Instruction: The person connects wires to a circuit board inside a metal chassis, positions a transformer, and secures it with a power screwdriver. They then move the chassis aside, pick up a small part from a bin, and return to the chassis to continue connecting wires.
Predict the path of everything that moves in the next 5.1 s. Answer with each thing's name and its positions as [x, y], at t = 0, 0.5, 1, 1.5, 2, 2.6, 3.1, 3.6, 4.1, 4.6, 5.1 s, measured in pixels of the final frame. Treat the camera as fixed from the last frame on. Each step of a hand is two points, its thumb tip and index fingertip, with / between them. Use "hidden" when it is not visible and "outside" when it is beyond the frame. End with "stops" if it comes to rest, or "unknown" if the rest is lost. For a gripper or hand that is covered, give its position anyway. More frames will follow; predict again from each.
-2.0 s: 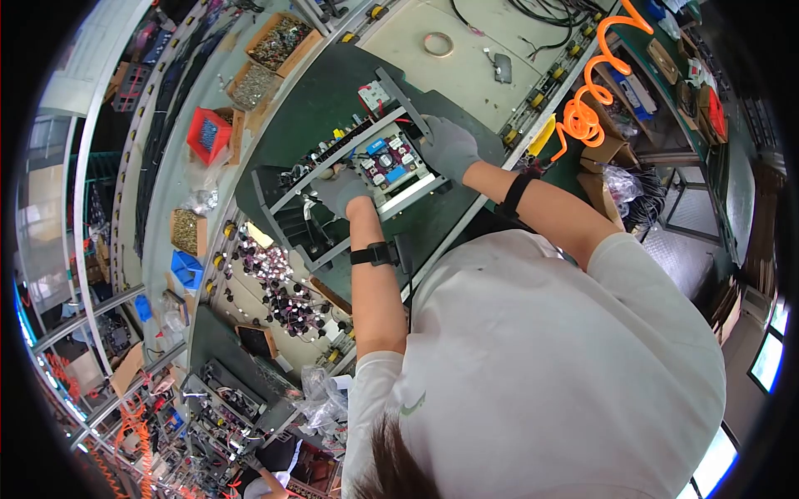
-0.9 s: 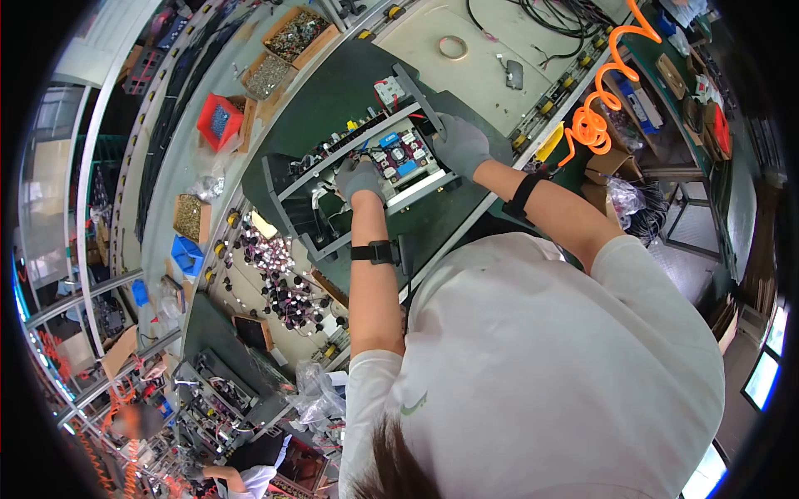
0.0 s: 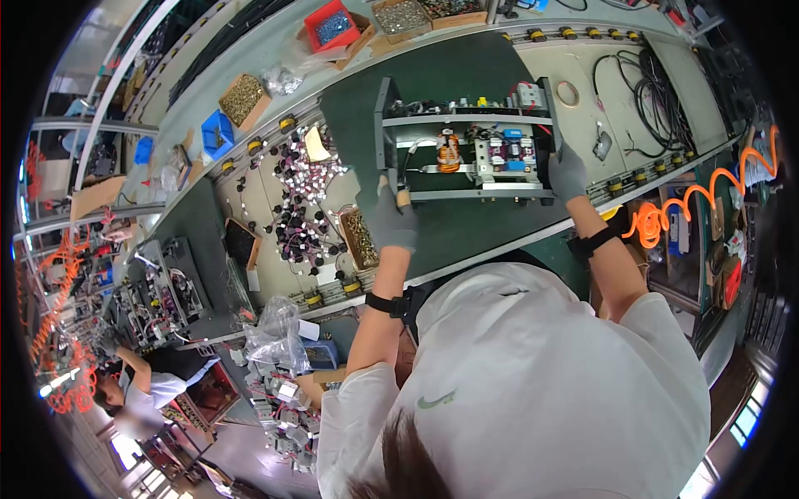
gray metal chassis with circuit boards: [466, 146] [544, 125] [567, 121] [563, 119] [561, 118] [515, 126] [467, 141] stops
dark green work pallet: [449, 155] [504, 141] [526, 135] [517, 121] [522, 117] [487, 129] [454, 152] stops
red power screwdriver: hidden hidden hidden hidden hidden hidden hidden [589, 234] [587, 235] [618, 241] [672, 211]
left hand: [401, 192]/[380, 175] [418, 194]/[412, 178] [444, 200]/[442, 192] [462, 192]/[454, 195] [449, 198]/[444, 191] [410, 181]/[416, 180] [433, 182]/[423, 170] [457, 188]/[456, 183] [484, 177]/[480, 169] [488, 174]/[487, 167] [536, 206]/[533, 201]
right hand: [553, 155]/[557, 142] [614, 137]/[622, 136] [631, 149]/[639, 148] [631, 150]/[637, 148] [632, 151]/[639, 149] [596, 163]/[606, 160] [556, 180]/[561, 151] [579, 237]/[585, 244] [576, 238]/[588, 233] [610, 242]/[620, 231] [699, 204]/[687, 182]

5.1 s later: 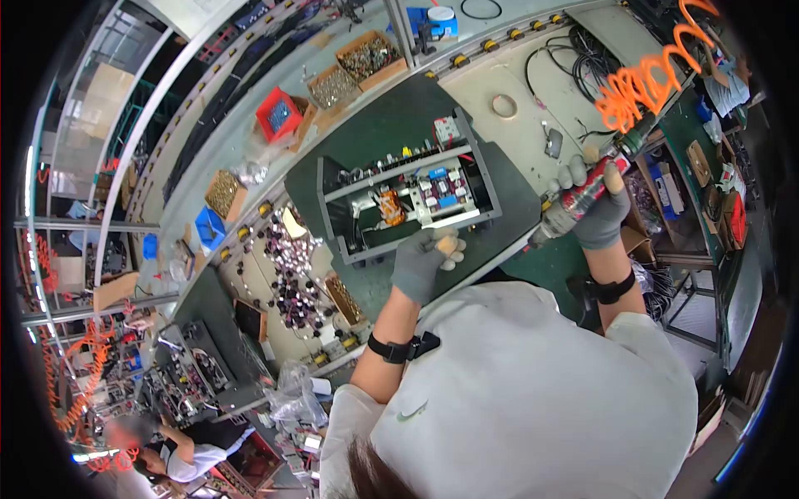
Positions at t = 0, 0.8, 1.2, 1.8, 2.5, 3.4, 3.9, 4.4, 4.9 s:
red power screwdriver: [584, 195] [510, 193] [505, 197] [499, 184] [520, 179] [516, 170] [479, 151] [430, 139] [411, 145]
left hand: [451, 239]/[453, 234] [430, 235]/[445, 246] [427, 231]/[440, 240] [420, 229]/[441, 227] [372, 212]/[381, 213] [395, 201]/[403, 196] [404, 198]/[400, 189] [400, 194]/[400, 188] [401, 190]/[400, 188]
right hand: [617, 173]/[592, 156] [534, 173]/[511, 149] [527, 182]/[508, 157] [524, 166]/[502, 142] [542, 151]/[524, 136] [526, 144]/[514, 133] [484, 124]/[474, 115] [421, 129]/[418, 115] [393, 149]/[394, 128]

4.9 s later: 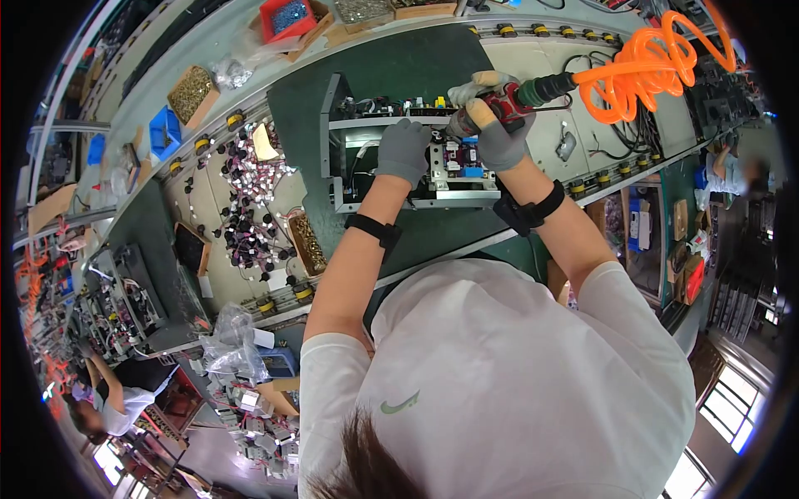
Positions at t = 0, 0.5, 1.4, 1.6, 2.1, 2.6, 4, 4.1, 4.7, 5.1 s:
red power screwdriver: [494, 109] [473, 93] [494, 117] [540, 159] [570, 204] [593, 219] [617, 225] [617, 228] [599, 227] [592, 230]
left hand: [422, 142]/[423, 141] [416, 145]/[419, 137] [398, 147]/[401, 131] [296, 199]/[290, 197] [316, 235]/[309, 219] [321, 243]/[317, 234] [430, 233]/[441, 220] [447, 230]/[462, 223] [440, 209]/[457, 211] [439, 209]/[459, 212]
right hand: [469, 103]/[482, 80] [441, 98]/[446, 74] [484, 102]/[489, 76] [557, 138]/[553, 110] [586, 184]/[583, 159] [602, 208]/[603, 182] [640, 213]/[637, 184] [642, 218]/[637, 186] [631, 216]/[629, 181] [621, 220]/[620, 188]

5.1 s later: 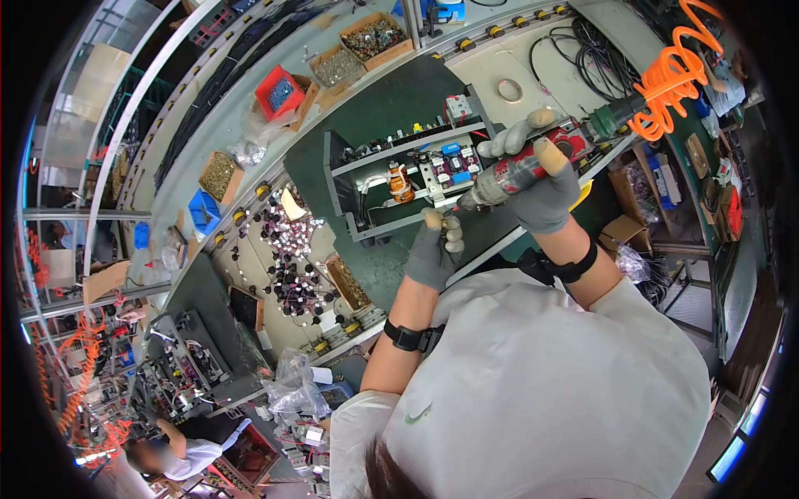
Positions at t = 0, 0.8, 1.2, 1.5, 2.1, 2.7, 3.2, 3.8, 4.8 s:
red power screwdriver: [524, 168] [515, 173] [513, 169] [534, 151] [540, 142] [488, 140] [476, 141] [464, 135] [447, 148]
left hand: [424, 211]/[444, 209] [425, 207]/[436, 204] [426, 218]/[446, 208] [414, 216]/[413, 212] [407, 178]/[405, 168] [417, 204]/[423, 202] [415, 203]/[420, 201] [414, 199]/[419, 196] [415, 190]/[408, 186]
right hand: [545, 147]/[535, 121] [527, 156]/[521, 129] [532, 148]/[521, 120] [558, 128]/[544, 104] [553, 120]/[543, 99] [481, 131]/[479, 112] [467, 126]/[465, 110] [450, 121]/[456, 105] [423, 160]/[423, 136]

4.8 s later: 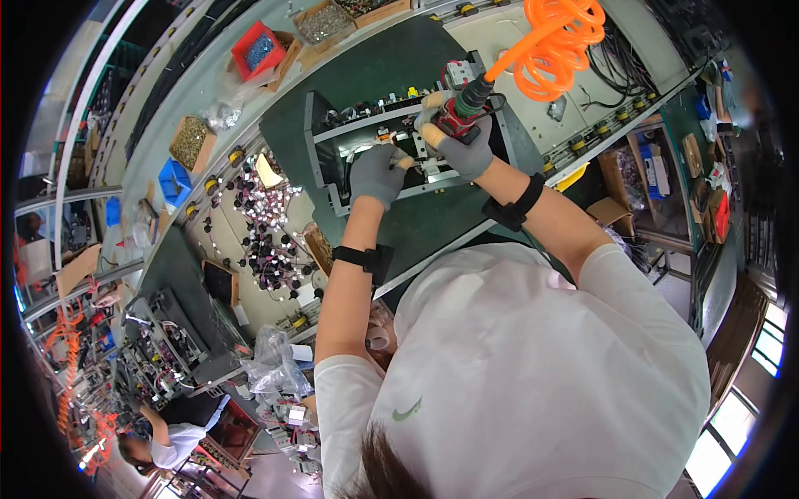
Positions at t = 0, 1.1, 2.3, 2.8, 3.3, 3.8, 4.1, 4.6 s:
red power screwdriver: [454, 120] [434, 122] [559, 135] [555, 128] [578, 121] [551, 108] [520, 100] [516, 95]
left hand: [407, 161]/[399, 156] [407, 163]/[401, 156] [433, 162]/[447, 162] [451, 166]/[457, 166] [416, 126]/[397, 122] [413, 137]/[415, 144] [416, 140]/[415, 142] [408, 131]/[416, 130]
right hand: [425, 131]/[428, 104] [407, 142]/[409, 114] [562, 119]/[563, 88] [559, 111]/[559, 85] [583, 102]/[579, 81] [549, 88]/[551, 71] [514, 81]/[520, 67] [509, 78]/[515, 60]

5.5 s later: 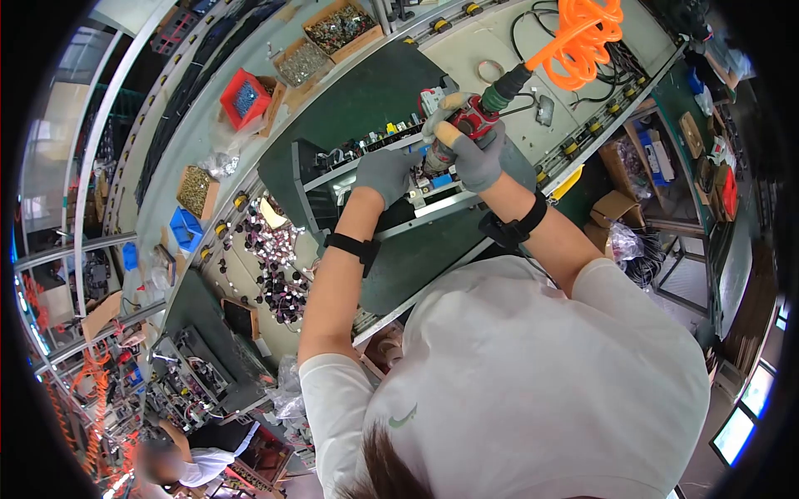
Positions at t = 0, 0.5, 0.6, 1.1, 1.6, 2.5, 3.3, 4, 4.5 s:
red power screwdriver: [463, 128] [445, 134] [441, 137] [420, 142] [417, 140] [558, 157] [562, 157] [572, 146] [537, 119]
left hand: [402, 170]/[412, 162] [394, 169]/[409, 156] [394, 168]/[410, 155] [388, 173]/[402, 167] [391, 172]/[401, 168] [447, 186]/[458, 182] [454, 168]/[467, 175] [451, 134]/[454, 145] [448, 136]/[450, 143]
right hand: [444, 130]/[446, 106] [418, 146]/[421, 117] [415, 150]/[418, 121] [392, 158]/[395, 132] [391, 157]/[391, 133] [566, 141]/[567, 109] [572, 143]/[572, 110] [579, 128]/[584, 107] [530, 106]/[537, 87]

